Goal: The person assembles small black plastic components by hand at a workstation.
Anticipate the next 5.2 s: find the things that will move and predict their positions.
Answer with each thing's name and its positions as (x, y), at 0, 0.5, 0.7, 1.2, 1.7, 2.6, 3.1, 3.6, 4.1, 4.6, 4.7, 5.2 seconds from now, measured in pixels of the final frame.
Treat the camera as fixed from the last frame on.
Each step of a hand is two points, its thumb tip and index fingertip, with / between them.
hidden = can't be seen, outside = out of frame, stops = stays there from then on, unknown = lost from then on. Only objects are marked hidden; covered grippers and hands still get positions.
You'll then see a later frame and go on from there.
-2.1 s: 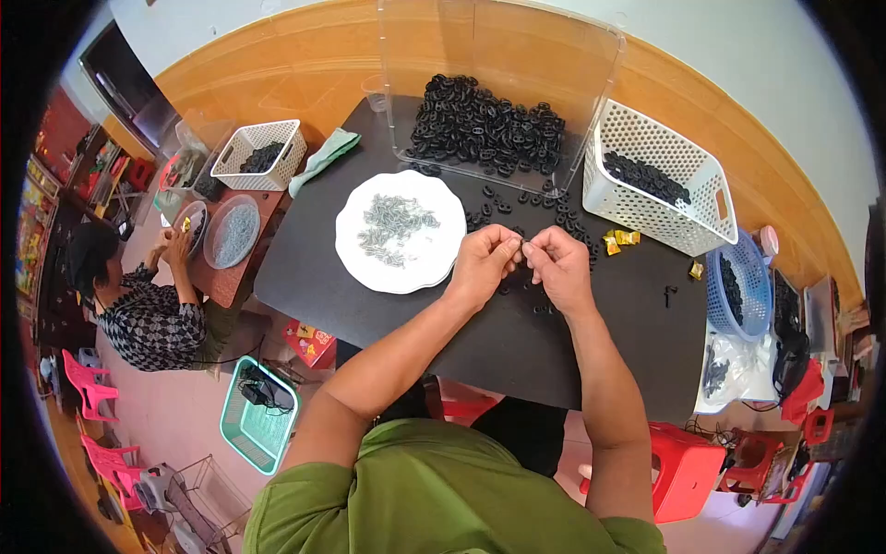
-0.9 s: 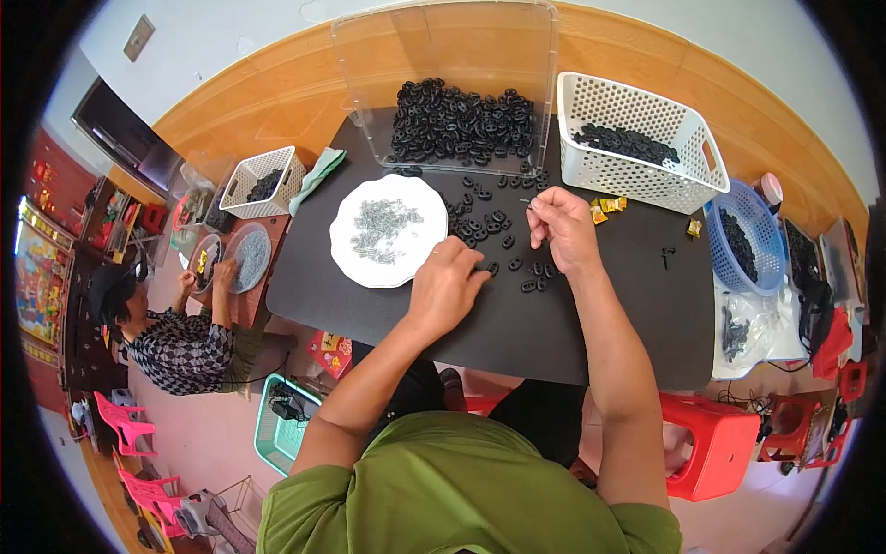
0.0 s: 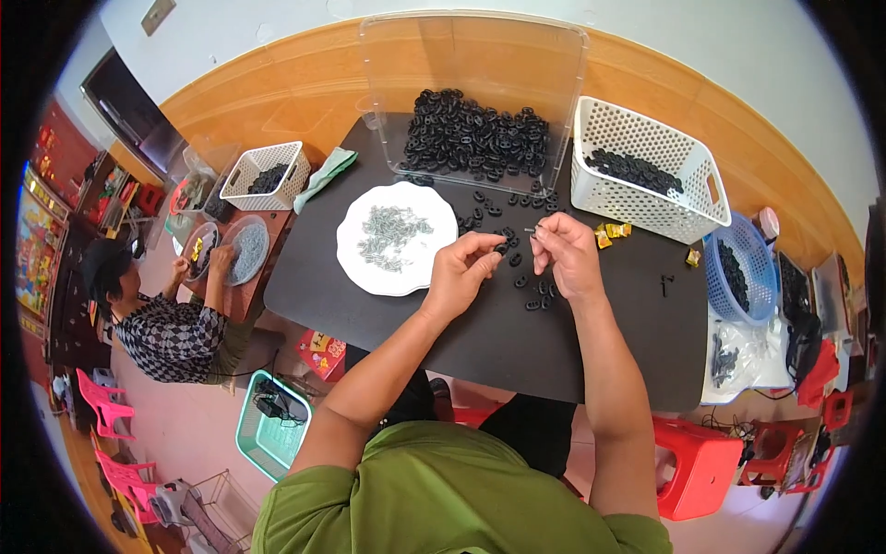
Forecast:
small black plastic hook piece: (537, 230) (513, 250) (515, 246) (515, 247) (513, 247) (510, 247) (508, 244) (507, 245) (504, 251) (511, 262) (510, 264) (509, 254)
tiny metal spring: (529, 230) (505, 253) (507, 251) (507, 250) hidden hidden hidden hidden hidden hidden hidden hidden
left hand: (495, 258)/(497, 241) (487, 250)/(497, 242) (489, 249)/(499, 237) (492, 250)/(500, 235) (493, 249)/(502, 235) (499, 258)/(506, 237) (494, 253)/(503, 235) (494, 247)/(498, 247) (495, 253)/(493, 259) (500, 259)/(495, 273) (500, 260)/(496, 273) (496, 252)/(496, 265)
right hand: (540, 230)/(541, 238) (515, 251)/(517, 256) stops

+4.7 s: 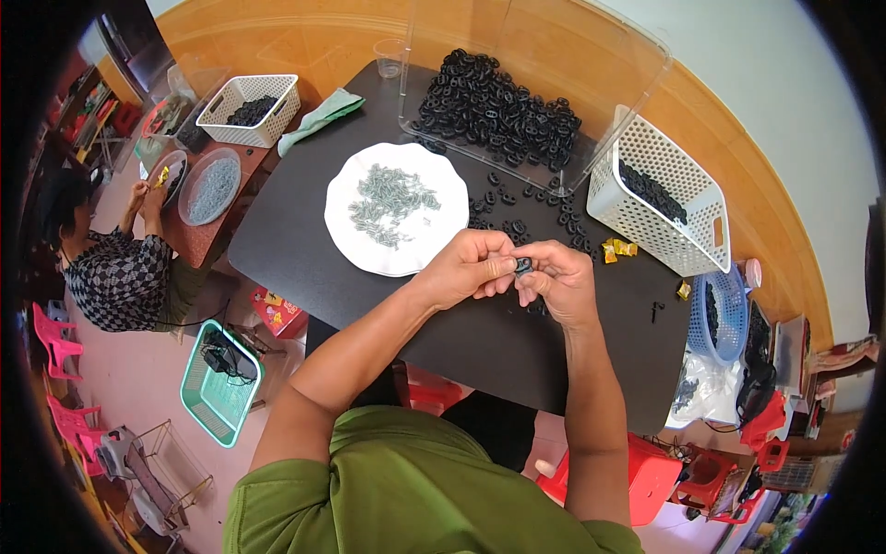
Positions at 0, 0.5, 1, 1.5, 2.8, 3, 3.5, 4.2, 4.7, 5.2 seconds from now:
small black plastic hook piece: (525, 265) (525, 254) (657, 198) hidden hidden hidden hidden hidden hidden hidden
black oval plastic housing: (523, 265) (524, 254) (655, 196) hidden hidden hidden hidden hidden hidden hidden
small black plastic hook piece: hidden hidden hidden hidden (525, 264) (524, 261) (528, 258) (538, 250) stops
left hand: (515, 259)/(507, 272) (513, 248)/(509, 263) (501, 226)/(501, 243) (475, 210)/(474, 224) (518, 260)/(516, 269) (517, 258)/(515, 267) (518, 262)/(512, 262) (422, 218)/(420, 218) (421, 220)/(421, 216) (422, 220)/(424, 210)
right hand: (519, 277)/(515, 251) (516, 264)/(517, 243) (650, 210)/(655, 191) (555, 236)/(557, 228) (530, 267)/(538, 259) (526, 270)/(530, 263) (530, 264)/(529, 265) (538, 253)/(541, 259) stops

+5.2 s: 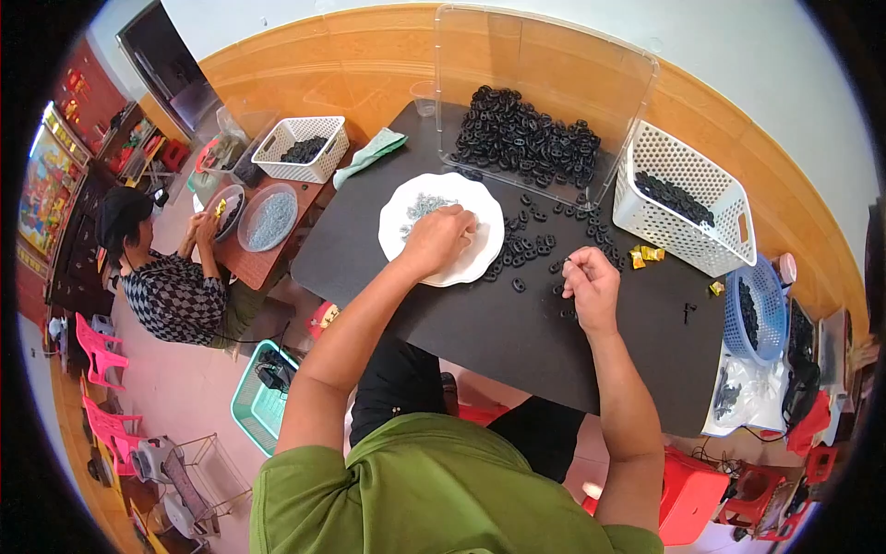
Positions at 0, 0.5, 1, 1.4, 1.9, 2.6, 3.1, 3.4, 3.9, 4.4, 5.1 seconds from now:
left hand: (464, 240)/(466, 231) (466, 241)/(469, 229) (468, 237)/(466, 230) (461, 231)/(459, 226) (461, 237)/(464, 231) (463, 238)/(461, 230) (463, 236)/(460, 231) (462, 228)/(461, 226) (461, 231)/(459, 228) (461, 229)/(457, 223) (548, 264)/(549, 267)

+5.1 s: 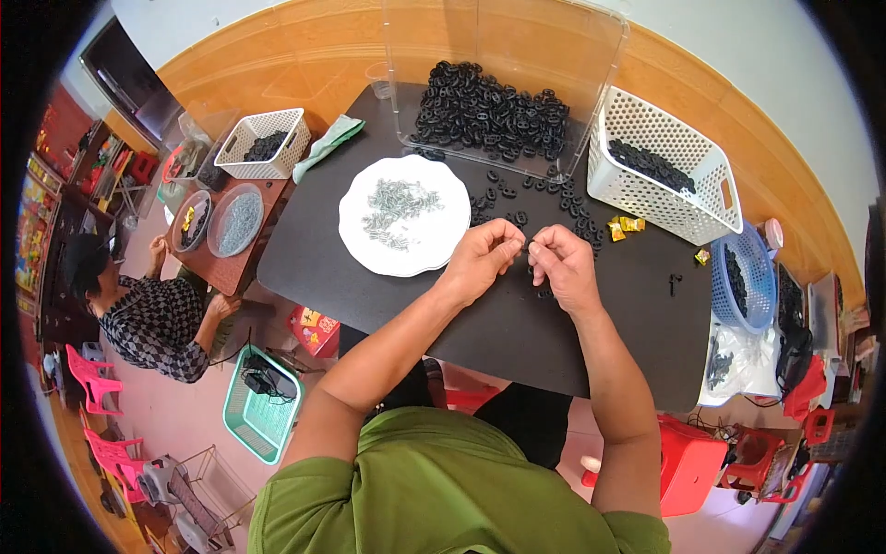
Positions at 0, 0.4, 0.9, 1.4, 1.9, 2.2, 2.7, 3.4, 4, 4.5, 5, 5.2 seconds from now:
small black plastic hook piece: (530, 244) (528, 244) (578, 216) (567, 218) (552, 227) (550, 225) (541, 231) (551, 230) (549, 234) stops
tiny metal spring: (523, 247) (524, 244) (573, 210) (559, 214) (545, 232) stops
black oval plastic housing: hidden hidden hidden (534, 241) (533, 234) (539, 232) (536, 236) (527, 218) (534, 223) stops
left hand: (520, 243)/(521, 246) (518, 243)/(518, 246) (517, 236)/(515, 227) (525, 247)/(525, 236) (530, 242)/(535, 229) (533, 241)/(541, 227) (533, 231)/(532, 228) (519, 221)/(521, 220) (524, 223)/(527, 226) (524, 226)/(527, 231) stops
right hand: (532, 247)/(534, 252) (528, 247)/(531, 255) (586, 213)/(583, 221) (570, 217)/(569, 226) (559, 230)/(554, 232) (555, 227)/(552, 233) (548, 239)/(552, 240) (556, 233)/(553, 237) (550, 236)/(557, 244) stops

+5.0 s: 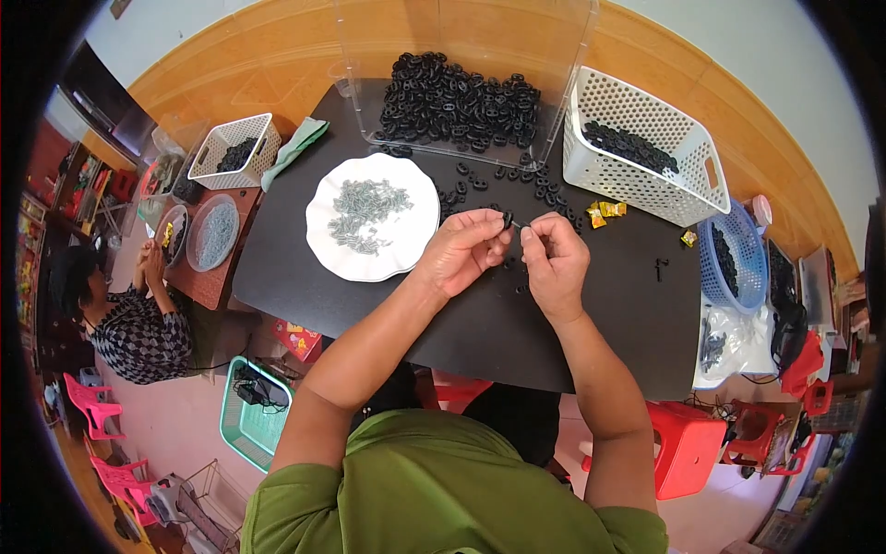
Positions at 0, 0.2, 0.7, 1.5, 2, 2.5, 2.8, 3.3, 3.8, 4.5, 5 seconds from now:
small black plastic hook piece: (525, 229) (522, 229) (520, 225) (515, 235) (671, 121) hidden hidden hidden hidden hidden hidden
black oval plastic housing: (507, 220) (509, 222) (513, 222) (514, 235) (670, 121) hidden hidden hidden hidden hidden hidden
small black plastic hook piece: hidden hidden hidden hidden hidden hidden hidden (495, 224) (515, 220) (526, 215) (524, 217)
left hand: (498, 220)/(503, 223) (500, 223)/(502, 225) (507, 225)/(508, 231) (508, 235)/(508, 245) (475, 188)/(479, 194) (415, 170)/(419, 179) (423, 172)/(426, 181) (444, 178)/(447, 187) (488, 205)/(488, 211) (466, 213)/(464, 216) (393, 218)/(388, 215)
right hand: (525, 232)/(534, 238) (525, 233)/(533, 239) (522, 230)/(523, 232) (516, 242)/(509, 230) (674, 124)/(675, 109) (496, 194)/(494, 188) (497, 217)/(496, 209) (502, 232)/(501, 219) (518, 218)/(523, 223) (525, 220)/(530, 227) (518, 220)/(524, 228)

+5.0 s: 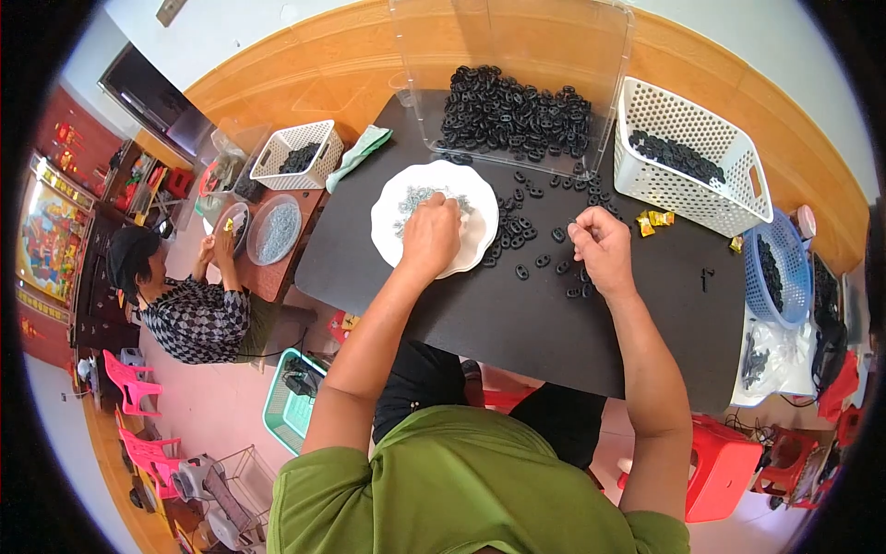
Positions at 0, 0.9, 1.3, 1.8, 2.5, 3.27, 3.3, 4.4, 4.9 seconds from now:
small black plastic hook piece: (577, 224) (557, 234) (555, 238) (553, 238) (584, 215) (570, 223) (570, 223) (616, 201) (590, 212)
tiny metal spring: hidden (544, 237) (548, 239) (549, 240) (575, 212) (562, 223) (561, 222) (609, 195) (582, 212)
black oval plastic housing: hidden hidden hidden hidden (546, 258) (559, 241) (558, 241) hidden hidden
black oval plastic housing: hidden hidden hidden hidden (573, 293) (573, 293) (573, 293) (581, 292) (562, 236)
left hand: (454, 222)/(450, 219) (538, 238)/(540, 237) (544, 236)/(547, 239) (543, 238)/(544, 240) (539, 264)/(535, 254) (549, 233)/(556, 241) (548, 232)/(555, 241) (578, 298)/(578, 284) (562, 241)/(563, 243)
right hand: (571, 227)/(577, 235) (558, 240)/(563, 244) (555, 242)/(563, 249) (553, 246)/(561, 252) (583, 218)/(586, 226) (574, 227)/(570, 233) (573, 228)/(570, 233) (615, 205)/(615, 211) (593, 218)/(593, 223)

